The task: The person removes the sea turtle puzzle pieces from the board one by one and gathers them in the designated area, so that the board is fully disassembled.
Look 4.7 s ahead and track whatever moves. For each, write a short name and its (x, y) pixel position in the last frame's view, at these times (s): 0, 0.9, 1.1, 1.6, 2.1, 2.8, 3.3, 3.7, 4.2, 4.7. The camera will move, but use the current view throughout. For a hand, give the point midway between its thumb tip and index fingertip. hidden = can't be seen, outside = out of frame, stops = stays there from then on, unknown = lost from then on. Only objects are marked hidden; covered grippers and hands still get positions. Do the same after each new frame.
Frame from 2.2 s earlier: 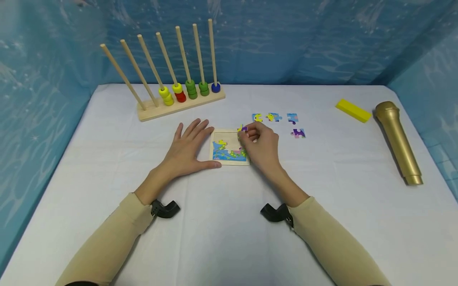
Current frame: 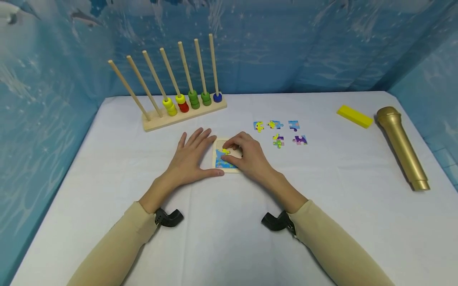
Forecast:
blue and yellow puzzle piece: (223, 153) (225, 154) (225, 154) (239, 146) (261, 140) stops
right hand: (230, 153) (233, 153) (234, 151) (251, 144) (272, 137) (270, 140) (252, 150) (249, 164) stops

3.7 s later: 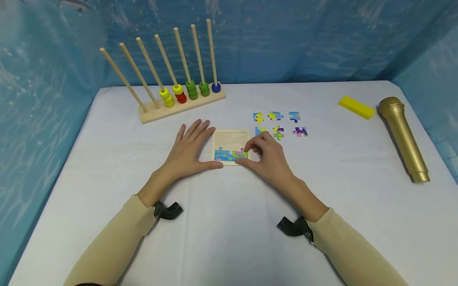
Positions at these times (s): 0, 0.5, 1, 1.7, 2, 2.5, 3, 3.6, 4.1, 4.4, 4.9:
pink, green and blue corner puzzle piece: (242, 155) (243, 155) (243, 154) (243, 154) (245, 151) (242, 149) (281, 147) (301, 148) (306, 148) stops
right hand: (249, 157) (249, 157) (246, 156) (245, 153) (244, 152) (243, 147) (287, 145) (308, 146) (310, 144) (296, 145) (256, 155)

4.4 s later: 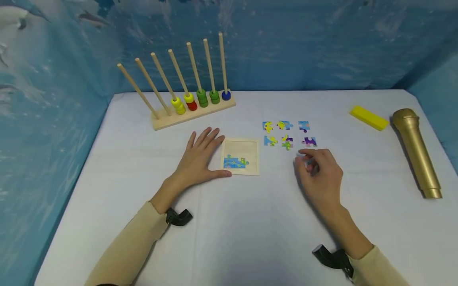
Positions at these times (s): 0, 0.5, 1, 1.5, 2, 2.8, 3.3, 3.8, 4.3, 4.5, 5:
blue and green edge puzzle piece: (240, 163) (240, 163) (240, 163) (240, 161) (240, 161) (238, 159) (239, 161) (250, 160) (287, 158) stops
left hand: (234, 155) (234, 155) (234, 154) (235, 152) (235, 151) (234, 149) (232, 145) unknown
right hand: (305, 155) (264, 164) (247, 160) (249, 162) (250, 162) (249, 159) (248, 157) (262, 154) (301, 152) (305, 151) (271, 154)

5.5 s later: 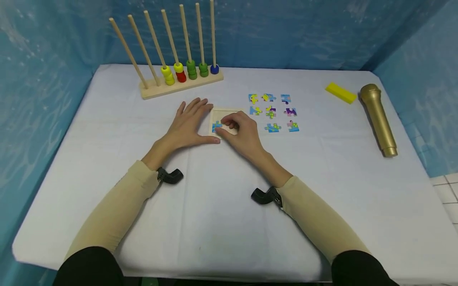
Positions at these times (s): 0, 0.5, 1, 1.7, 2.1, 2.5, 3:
blue corner puzzle piece: (217, 127) (217, 128) (217, 131) (217, 131) (216, 130) (222, 128) (256, 127)
right hand: (227, 126) (226, 129) (226, 130) (227, 131) (227, 128) (234, 124) (268, 124)

